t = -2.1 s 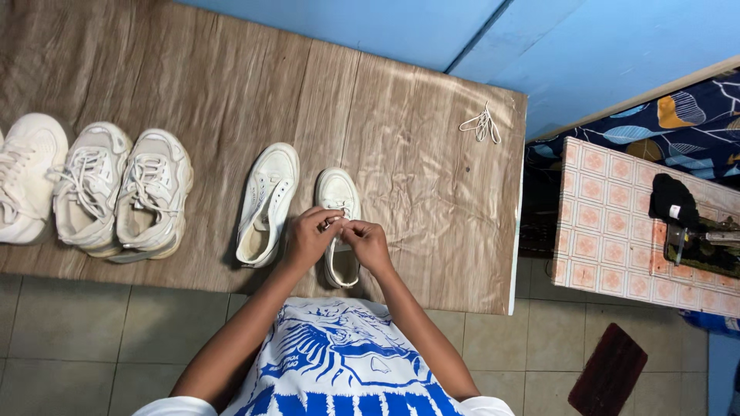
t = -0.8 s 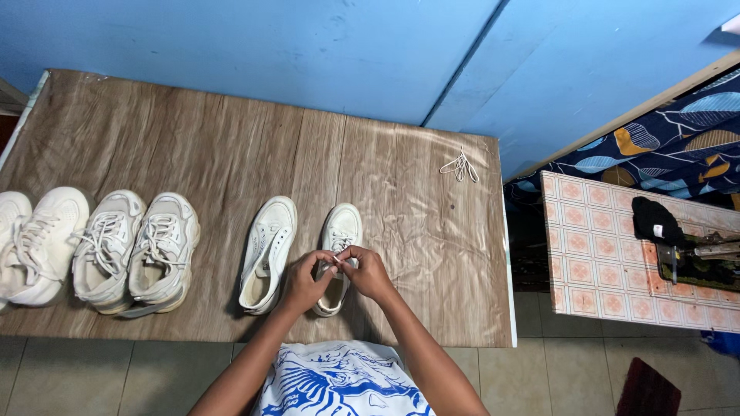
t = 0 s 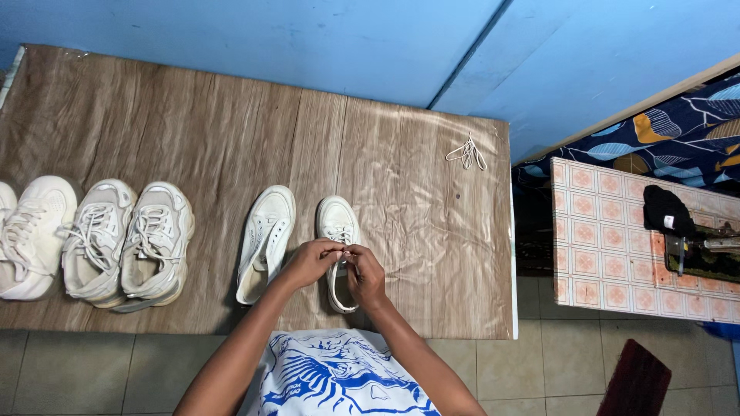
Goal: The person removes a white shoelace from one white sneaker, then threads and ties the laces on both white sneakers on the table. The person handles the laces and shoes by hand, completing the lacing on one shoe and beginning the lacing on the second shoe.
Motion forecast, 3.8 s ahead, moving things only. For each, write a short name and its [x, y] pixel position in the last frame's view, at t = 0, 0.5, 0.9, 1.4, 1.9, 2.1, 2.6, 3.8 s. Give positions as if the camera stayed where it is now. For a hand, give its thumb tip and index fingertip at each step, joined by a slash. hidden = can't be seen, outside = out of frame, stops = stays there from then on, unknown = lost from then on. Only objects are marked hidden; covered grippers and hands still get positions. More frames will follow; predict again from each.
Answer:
left hand: [339, 255]/[344, 247] [332, 251]/[327, 251] [340, 257]/[336, 248] [336, 256]/[333, 256] [343, 248]/[347, 248] [344, 245]/[347, 244] [344, 244]/[340, 238] [342, 238]/[341, 234]
right hand: [349, 259]/[348, 255] [363, 251]/[364, 251] [359, 244]/[360, 241] [356, 238]/[354, 235] [356, 236]/[354, 235] [354, 238]/[351, 238] [357, 238]/[354, 236] [352, 239]/[359, 229]

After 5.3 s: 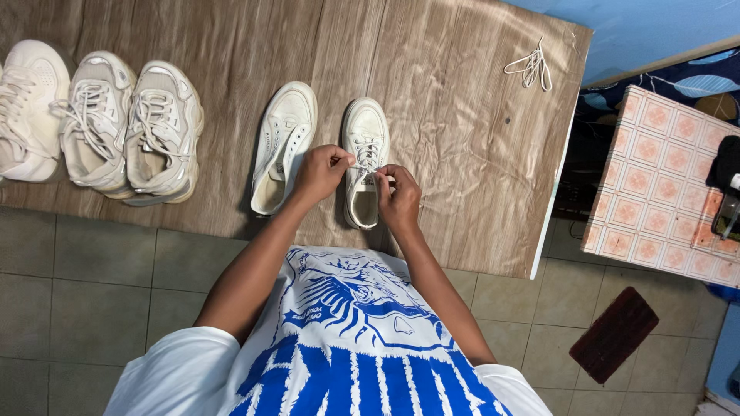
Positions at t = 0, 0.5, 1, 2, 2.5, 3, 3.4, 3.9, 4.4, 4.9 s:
white canvas sneaker: [365, 161] [369, 166] [365, 159] [202, 88] outside outside [277, 28] [345, 121] [376, 117] [371, 130]
white canvas sneaker: [283, 147] [283, 147] [283, 147] [283, 147] [283, 147] [283, 147] [283, 147] [294, 117] [332, 95] [330, 99]
white shoelace: [365, 161] [372, 126] stops
left hand: [351, 161]/[349, 161] [372, 203]/[344, 173] [345, 188]/[343, 174] [229, 128]/[217, 106] [121, 2]/outside outside [243, 70]/[229, 30] [283, 149]/[275, 109] [316, 122]/[308, 88] [334, 114]/[319, 80]
right hand: [380, 174]/[381, 173] [376, 202]/[392, 181] [385, 192]/[389, 166] [268, 118]/[284, 94] [202, 68]/[214, 51] [185, 24]/[196, 0] [313, 101]/[319, 75] [364, 175]/[371, 151] [373, 170]/[390, 150] [516, 89]/[543, 84]

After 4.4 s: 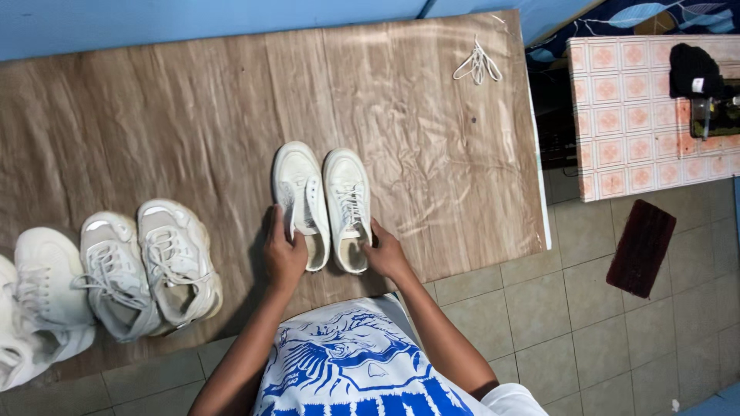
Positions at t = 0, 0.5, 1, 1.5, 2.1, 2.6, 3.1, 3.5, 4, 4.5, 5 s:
white canvas sneaker: [348, 209] [348, 223] [348, 223] [348, 223] [348, 223] [348, 223] [348, 223] [348, 223] [349, 233] [369, 231] [369, 231]
white canvas sneaker: [301, 205] [298, 215] [302, 219] [307, 216] [309, 220] [292, 237] stops
white shoelace: [478, 64] [478, 64] [464, 85] [387, 135] [379, 183] [338, 241] [313, 228] [307, 228] [324, 253] [340, 254] [307, 201]
left hand: [295, 229]/[276, 205] [309, 219]/[283, 196] [306, 224]/[289, 204] [316, 220]/[296, 203] [301, 243]/[290, 218] [321, 277]/[318, 245] [231, 266]/[232, 264] [217, 263]/[216, 262] [273, 271]/[259, 252] [236, 273]/[240, 269] [73, 249]/[78, 244]
right hand: [363, 244]/[371, 217] [464, 114]/[486, 100] [470, 97]/[476, 93] [387, 141]/[384, 144] [366, 198]/[362, 195] [322, 263]/[316, 260] [402, 220]/[400, 229] [391, 261]/[398, 270] [381, 238]/[378, 224] [422, 243]/[426, 234] [492, 196]/[485, 200]

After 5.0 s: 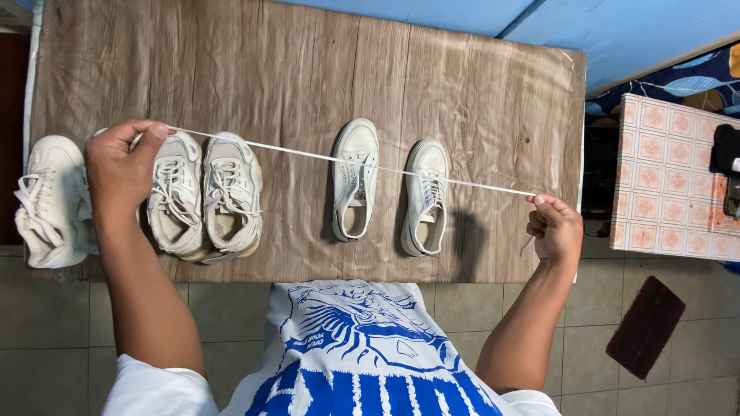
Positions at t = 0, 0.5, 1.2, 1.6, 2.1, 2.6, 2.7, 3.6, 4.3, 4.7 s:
white shoelace: [358, 163] [349, 149] [372, 154] [371, 173] [430, 173] [478, 178] [476, 179] [476, 178] [471, 180] [470, 179]
left hand: [166, 128]/[168, 128] [140, 124]/[142, 122] [271, 139]/[270, 138] [230, 175]/[225, 174] [310, 167]/[310, 167] [383, 193]/[381, 190] [370, 191]/[366, 189] [368, 194]/[368, 192] [353, 178]/[355, 172] [360, 177]/[361, 168]
right hand: [537, 197]/[529, 199] [546, 181]/[536, 187] [486, 156]/[477, 161] [539, 181]/[541, 168] [576, 173]/[589, 160] [383, 194]/[381, 185] [386, 189]/[384, 187] [376, 200]/[374, 191] [376, 168]/[378, 165] [375, 165]/[378, 162]

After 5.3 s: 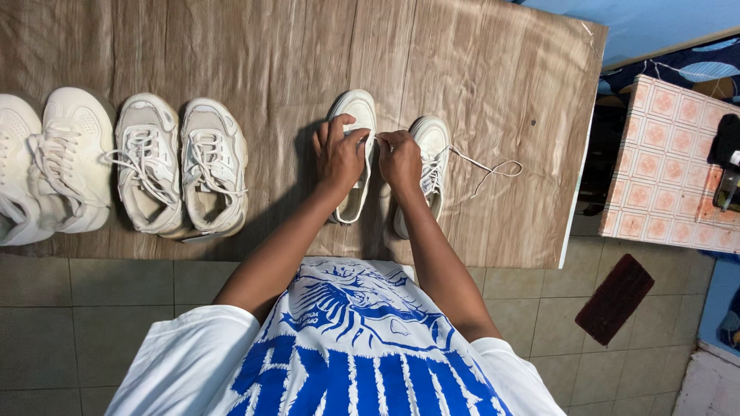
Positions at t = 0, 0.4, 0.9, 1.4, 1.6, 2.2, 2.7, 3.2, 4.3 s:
left hand: [363, 147]/[365, 135] [361, 144]/[362, 139] [356, 141]/[353, 138] [359, 156]/[351, 130] [356, 148]/[350, 122] [346, 140]/[351, 131] stops
right hand: [382, 140]/[381, 136] [365, 144]/[373, 127] [363, 142]/[368, 133] [372, 137]/[375, 132] [374, 137]/[376, 132] [369, 138]/[371, 134] [368, 140]/[370, 136] [363, 139]/[367, 135] [373, 139]/[375, 136]

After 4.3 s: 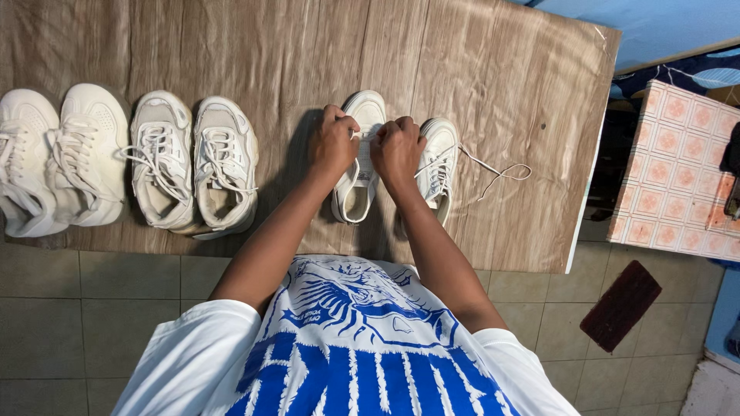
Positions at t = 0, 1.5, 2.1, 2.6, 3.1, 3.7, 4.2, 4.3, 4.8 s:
white canvas sneaker: [360, 156] [356, 155] [355, 160] [350, 163] [353, 163] [354, 162] [347, 172] stops
white shoelace: [486, 166] [483, 165] [482, 162] [480, 161] [479, 158] [383, 148] [325, 139] [327, 143] [344, 142]
left hand: [355, 140]/[355, 133] [357, 135]/[353, 132] [347, 141]/[340, 133] [338, 141]/[339, 134] [338, 138]/[339, 129] [269, 113]/[280, 113] [162, 78]/[176, 79] [162, 73]/[174, 74] [158, 55]/[169, 61]
right hand: [379, 138]/[381, 136] [365, 140]/[367, 129] [360, 140]/[361, 135] [352, 144]/[353, 138] [351, 137]/[354, 132] [368, 164]/[392, 137] [405, 165]/[410, 167] [420, 166]/[423, 169] [511, 205]/[507, 209]

